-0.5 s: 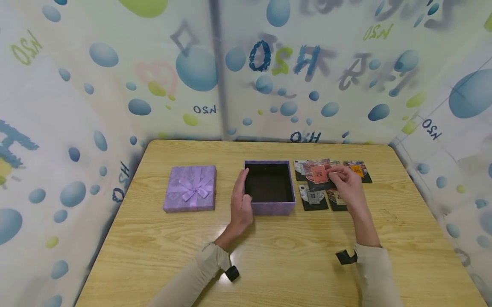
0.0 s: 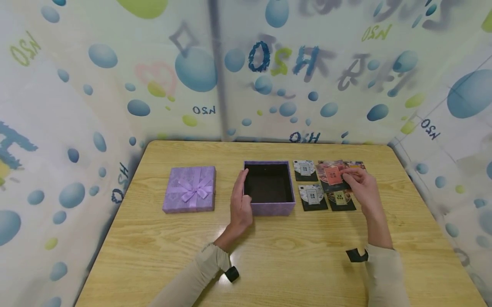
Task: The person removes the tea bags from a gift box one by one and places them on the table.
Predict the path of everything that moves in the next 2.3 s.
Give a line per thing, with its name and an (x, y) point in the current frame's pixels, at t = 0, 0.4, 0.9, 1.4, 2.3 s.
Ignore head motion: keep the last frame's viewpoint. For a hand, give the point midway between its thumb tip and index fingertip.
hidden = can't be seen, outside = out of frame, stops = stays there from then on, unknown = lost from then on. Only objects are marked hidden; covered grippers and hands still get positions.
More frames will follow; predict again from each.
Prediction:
red and black tea bag: (333, 177) (345, 179) (356, 185) (365, 193) (368, 198)
right hand: (340, 173) (351, 176) (362, 180) (371, 190) (379, 196)

